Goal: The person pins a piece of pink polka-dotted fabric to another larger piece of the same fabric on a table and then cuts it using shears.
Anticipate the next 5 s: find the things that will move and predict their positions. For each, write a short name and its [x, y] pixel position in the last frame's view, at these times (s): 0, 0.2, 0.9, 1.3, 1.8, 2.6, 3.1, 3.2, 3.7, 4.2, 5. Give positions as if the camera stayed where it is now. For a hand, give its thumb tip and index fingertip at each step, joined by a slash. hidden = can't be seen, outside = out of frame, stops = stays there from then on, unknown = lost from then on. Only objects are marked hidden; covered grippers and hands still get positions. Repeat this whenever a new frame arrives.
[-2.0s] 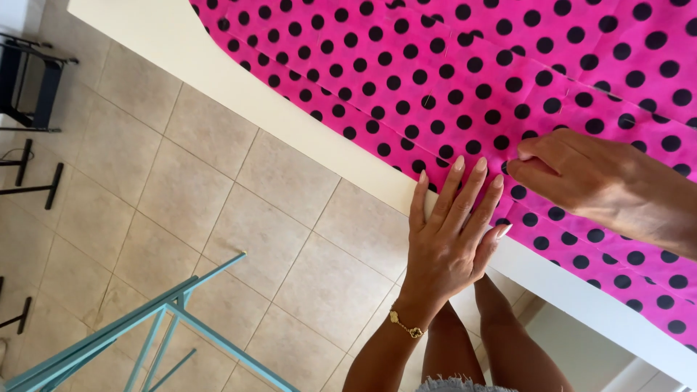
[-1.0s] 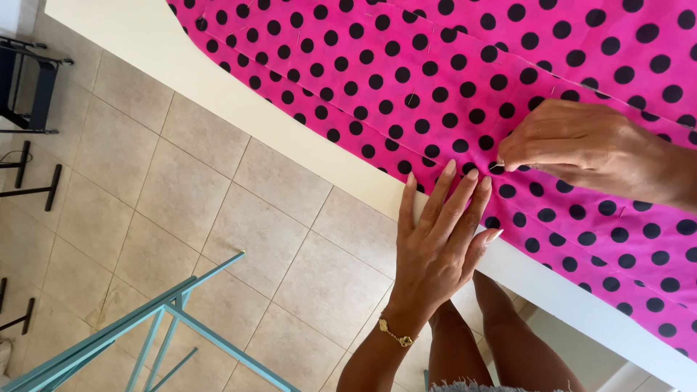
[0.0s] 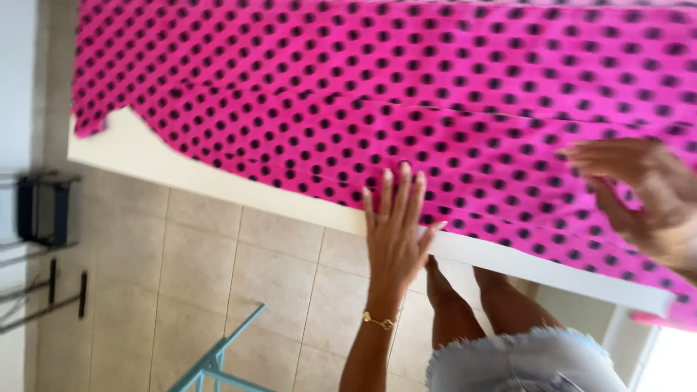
left hand: [445, 221]/[417, 179] [465, 231]/[447, 181] [585, 256]/[578, 210] [584, 255]/[568, 207] [543, 254]/[528, 214] [535, 244]/[521, 216] [534, 244]/[523, 216] [534, 245]/[522, 217] [536, 246]/[528, 220] stops
right hand: [588, 179]/[567, 167] outside outside outside [540, 196]/[535, 189] [550, 182]/[535, 200] [542, 171]/[540, 194] [541, 172]/[535, 193] [561, 175]/[540, 197] [548, 183]/[536, 198] [545, 197]/[533, 209]

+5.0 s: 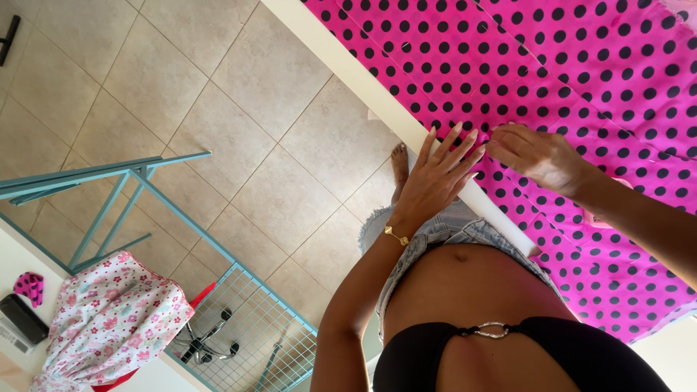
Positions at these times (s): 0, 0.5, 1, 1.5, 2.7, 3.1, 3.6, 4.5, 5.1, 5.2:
left hand: [473, 172]/[484, 145] [472, 172]/[486, 146] [472, 171]/[489, 145] [504, 189]/[513, 143] [548, 246]/[562, 206] [550, 248]/[563, 209] [549, 247]/[562, 209] [539, 245]/[554, 215] stops
right hand: [504, 142]/[491, 146] [513, 132]/[502, 134] [505, 142]/[503, 136] [663, 134]/[664, 137] [645, 210]/[647, 208] [639, 213]/[643, 208] [646, 210]/[645, 208] [567, 208]/[557, 198] [577, 199]/[568, 201] [566, 214]/[566, 215]

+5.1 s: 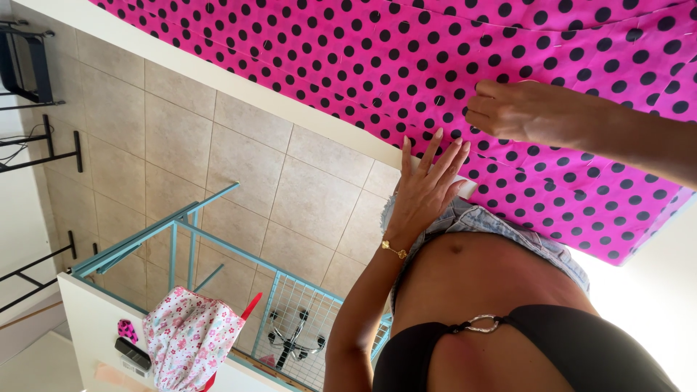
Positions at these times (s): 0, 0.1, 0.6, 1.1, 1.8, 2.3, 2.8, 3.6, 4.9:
left hand: [468, 180]/[468, 145] [469, 179]/[469, 144] [468, 176]/[475, 141] [466, 176]/[470, 141] [468, 173]/[473, 138] [467, 173]/[471, 139] [469, 175]/[470, 138] [469, 171]/[467, 135] [462, 163]/[464, 133]
right hand: [505, 113]/[495, 120] [497, 134]/[497, 135] [478, 161]/[488, 158] [479, 160]/[487, 159] [485, 157]/[490, 158] [484, 158]/[490, 160] [480, 154]/[489, 157] [479, 151]/[487, 152] [492, 175]/[504, 165]

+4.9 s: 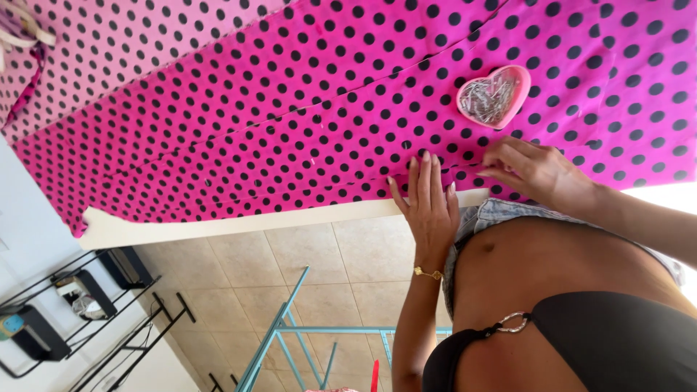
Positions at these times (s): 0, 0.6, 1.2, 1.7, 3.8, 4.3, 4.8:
gold-handled shears: hidden outside outside outside hidden hidden [213, 203]
large pink polka-dot fabric: [305, 71] [305, 71] [305, 71] [305, 71] [305, 71] [305, 71] [189, 121]
left hand: [453, 183]/[438, 157] [531, 190]/[548, 155] [541, 188]/[553, 156] [530, 190]/[545, 163] [213, 284]/[194, 269] [105, 218]/[91, 217] [87, 215]/[91, 222]
right hand: [486, 177]/[490, 162] [518, 100]/[499, 99] [486, 113]/[494, 95] [497, 96]/[488, 90] [39, 68]/[64, 56] unknown

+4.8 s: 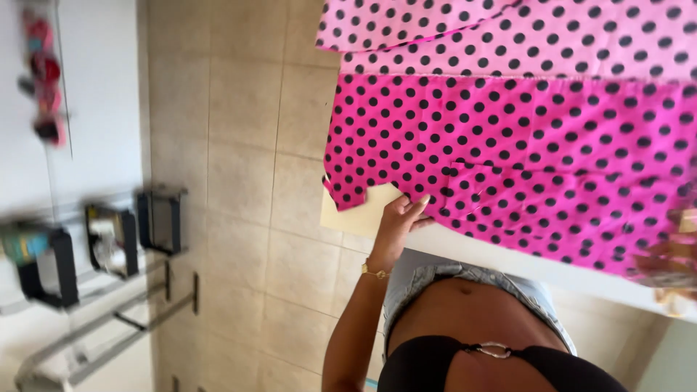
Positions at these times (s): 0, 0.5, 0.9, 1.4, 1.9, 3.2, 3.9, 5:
gold-handled shears: [677, 253] [449, 327] [438, 279] [439, 256] [438, 255] [441, 229] [443, 210] [438, 237]
large pink polka-dot fabric: [512, 125] [484, 132] [471, 132] [451, 136] [436, 139] [425, 139] [419, 138] [453, 123]
left hand: [429, 198]/[411, 206] [439, 213]/[435, 228] [443, 218]/[434, 229] [442, 216]/[431, 227] [439, 216]/[430, 226] [436, 215]/[426, 229] [435, 215]/[421, 227] [429, 192]/[423, 201]
right hand: [646, 265]/[626, 253] [442, 355]/[440, 333] [425, 301]/[418, 290] [422, 278]/[426, 276] [423, 276]/[428, 283] [429, 255]/[424, 267] [439, 261]/[445, 260] [430, 256]/[422, 275]

